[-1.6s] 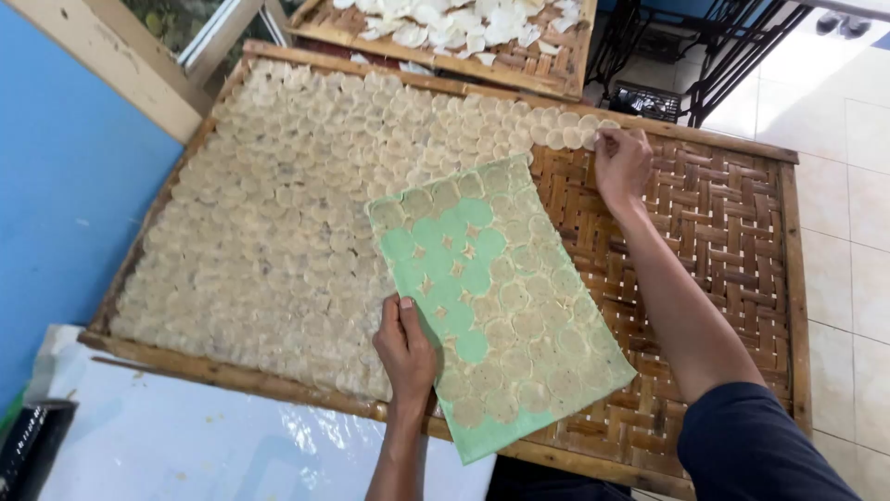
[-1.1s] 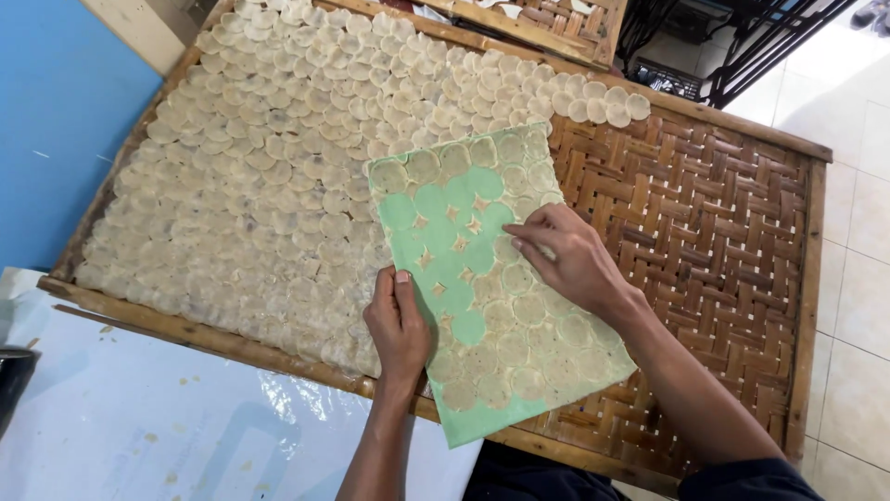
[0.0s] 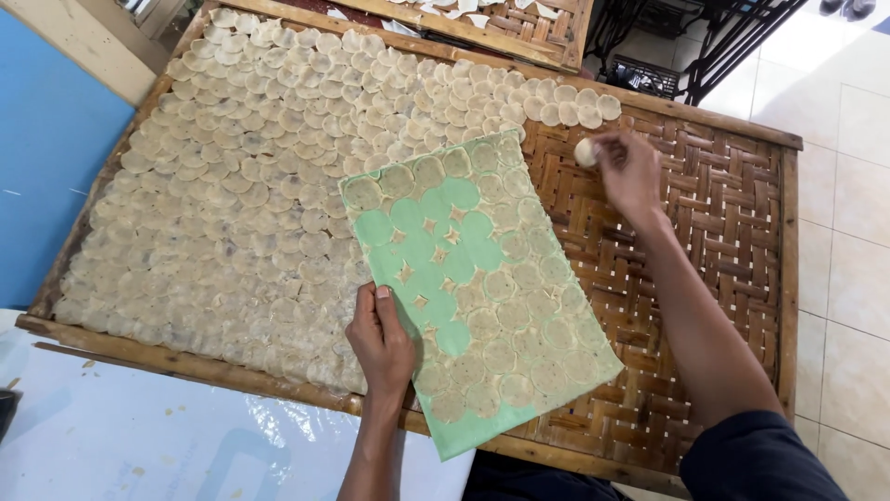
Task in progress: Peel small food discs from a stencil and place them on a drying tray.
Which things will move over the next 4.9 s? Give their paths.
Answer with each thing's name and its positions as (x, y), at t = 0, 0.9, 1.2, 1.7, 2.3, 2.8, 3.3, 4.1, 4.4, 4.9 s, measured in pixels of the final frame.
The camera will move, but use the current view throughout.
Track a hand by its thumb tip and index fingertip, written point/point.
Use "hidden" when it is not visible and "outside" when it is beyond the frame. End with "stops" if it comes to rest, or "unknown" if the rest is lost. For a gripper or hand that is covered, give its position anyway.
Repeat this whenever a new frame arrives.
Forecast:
green stencil sheet: (477, 289) (477, 298) (478, 305) (482, 302) (470, 302) (445, 320) (454, 317) stops
thin beige food disc: (587, 153) (610, 129) stops
thin beige food disc: (428, 173) (428, 173) (433, 175) (444, 180) (513, 185) (548, 124) (530, 127) stops
thin beige food disc: hidden (372, 191) (372, 191) (372, 191) (372, 191) (372, 191) (372, 191) (338, 212) (393, 217) (539, 158)
left hand: (377, 290)/(400, 298) (377, 290)/(401, 295) (378, 292)/(403, 298) (385, 295)/(399, 296) (369, 297)/(388, 308) (332, 299)/(349, 295) (344, 300)/(352, 293) stops
right hand: (596, 152)/(596, 143) (455, 196)/(450, 176) (443, 182)/(442, 171) (439, 193)/(441, 181) (521, 185)/(519, 171) (537, 122)/(538, 116) (486, 170)/(480, 159) (375, 223)/(378, 219) (416, 219)/(411, 197) (549, 154)/(549, 149)

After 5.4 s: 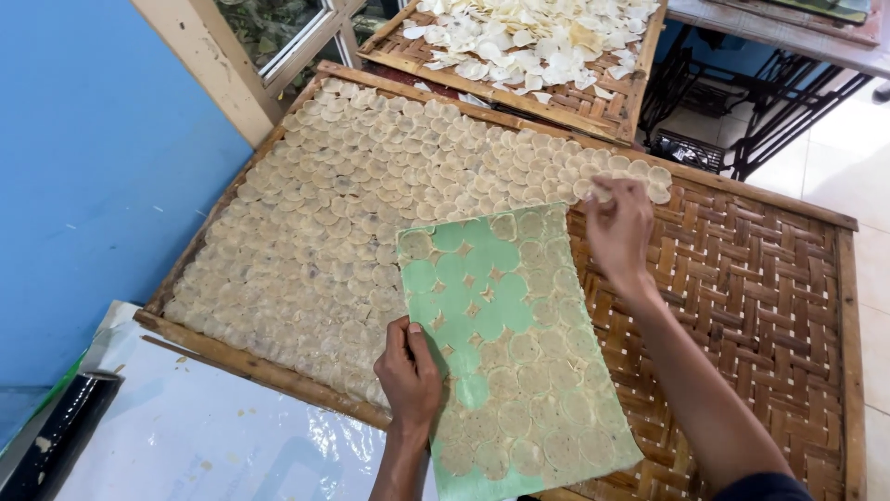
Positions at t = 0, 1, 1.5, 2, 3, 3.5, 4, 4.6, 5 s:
thin beige food disc: (414, 245) (433, 268) (576, 256) (621, 191) stops
thin beige food disc: (503, 227) (503, 227) (503, 227) (503, 227) (503, 228) (582, 262) (634, 196) stops
right hand: (591, 200)/(594, 181) (449, 276)/(449, 262) (589, 252)/(586, 248) (626, 186)/(627, 182) (512, 239)/(513, 230) (585, 260)/(585, 260) (640, 193)/(646, 189) (543, 259)/(536, 244) (543, 259)/(546, 252)

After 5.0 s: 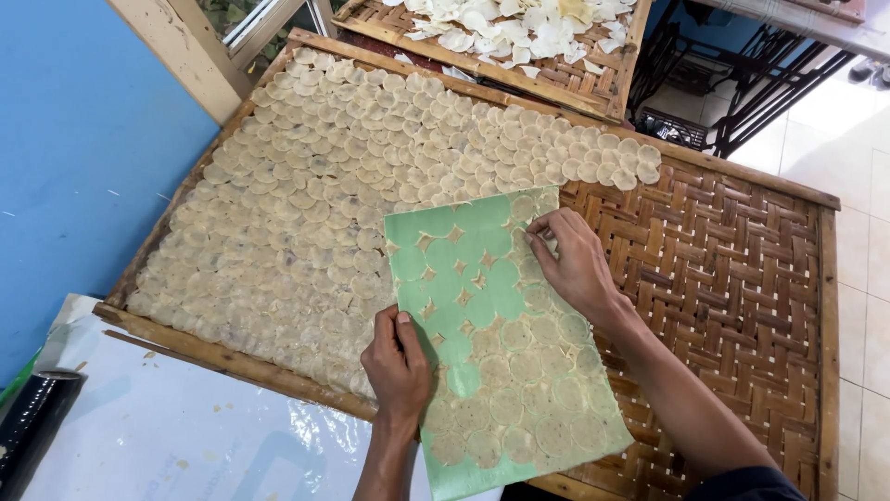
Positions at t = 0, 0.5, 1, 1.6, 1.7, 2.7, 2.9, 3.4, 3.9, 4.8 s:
thin beige food disc: (527, 237) (532, 241) (630, 192) (640, 182) stops
thin beige food disc: (523, 207) (523, 207) (523, 207) (523, 207) (523, 207) (526, 209) (544, 220) (598, 227) (566, 181) (568, 182)
right hand: (531, 239)/(534, 232) (543, 240)/(544, 233) (643, 193)/(646, 190) (560, 237)/(556, 224) (546, 228)/(544, 208) (524, 214)/(530, 208) (555, 224)/(556, 213) (600, 222)/(604, 219) (567, 176)/(573, 172) (539, 274)/(528, 261)

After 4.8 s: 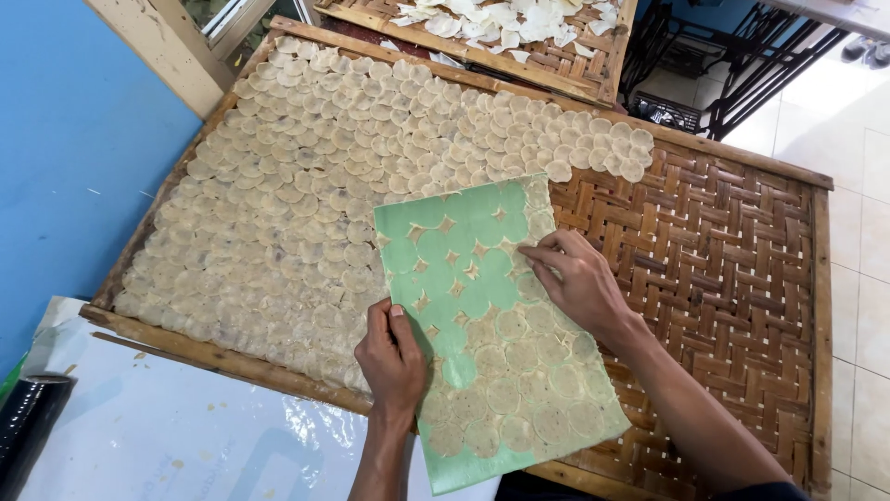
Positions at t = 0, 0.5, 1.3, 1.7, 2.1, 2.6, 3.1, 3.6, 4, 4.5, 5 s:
thin beige food disc: (526, 260) (526, 260) (526, 259) (531, 262) (575, 214) (580, 171) hidden hidden hidden (581, 171) (581, 171)
right hand: (533, 265)/(521, 252) (530, 263)/(529, 246) (527, 263)/(529, 254) (542, 264)/(539, 260) (583, 204)/(586, 200) (583, 159)/(584, 155) (566, 185)/(569, 173) (579, 181)/(583, 180) (578, 204)/(581, 205) (523, 266)/(517, 260) (566, 260)/(563, 247)

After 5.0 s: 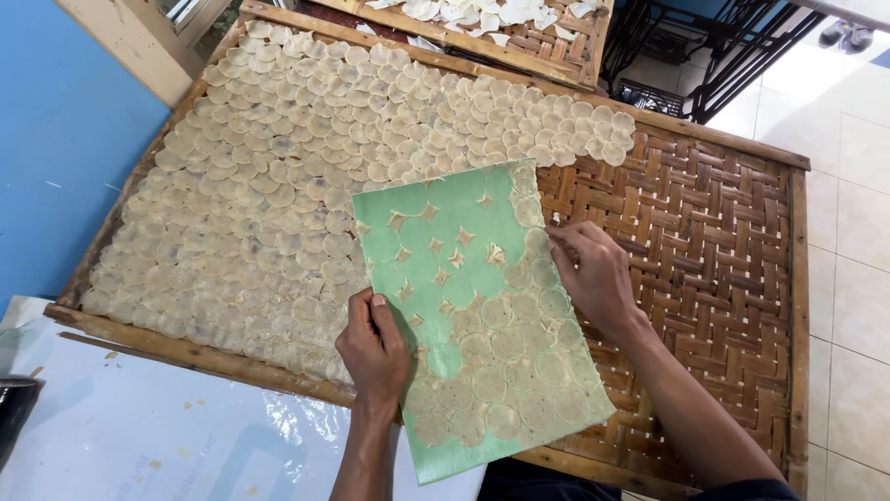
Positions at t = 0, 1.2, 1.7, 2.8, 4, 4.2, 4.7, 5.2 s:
thin beige food disc: (540, 244) (569, 195) (581, 159) stops
thin beige food disc: (530, 212) (530, 212) (530, 212) (538, 204) (599, 160) stops
right hand: (550, 246)/(547, 233) (577, 194)/(576, 184) (585, 166)/(588, 147) (549, 209)/(548, 210) (603, 162)/(610, 137) (553, 195)/(551, 185) (522, 192)/(525, 189) (519, 195)/(525, 193)

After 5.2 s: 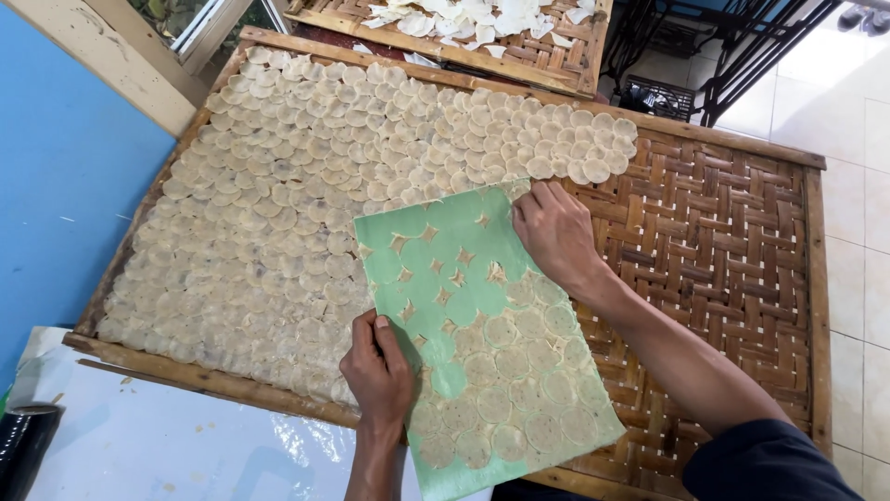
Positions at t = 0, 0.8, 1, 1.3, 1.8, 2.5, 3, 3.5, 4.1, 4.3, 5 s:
green stencil sheet: (481, 335) (483, 335) (482, 334) (483, 334) (485, 335) (481, 334) (485, 334) (484, 337) (401, 417) (439, 429) (561, 375)
thin beige food disc: (519, 193) (528, 188) (529, 186) (529, 186) (544, 190) (577, 217) (616, 176) stops
left hand: (381, 324)/(386, 315) (381, 324)/(386, 315) (381, 324)/(386, 315) (382, 324)/(386, 315) (383, 324)/(388, 315) (382, 322)/(386, 313) (383, 323)/(388, 312) (383, 324)/(389, 316) (311, 493)/(306, 463) outside/(378, 485) (407, 500)/(429, 454)
right hand: (517, 208)/(522, 206) (527, 196)/(532, 194) (532, 197)/(539, 190) (529, 195)/(527, 188) (548, 177)/(547, 174) (590, 217)/(585, 204) (618, 177)/(620, 167) (623, 187)/(632, 159) (545, 434)/(540, 393) outside (644, 432)/(640, 424)

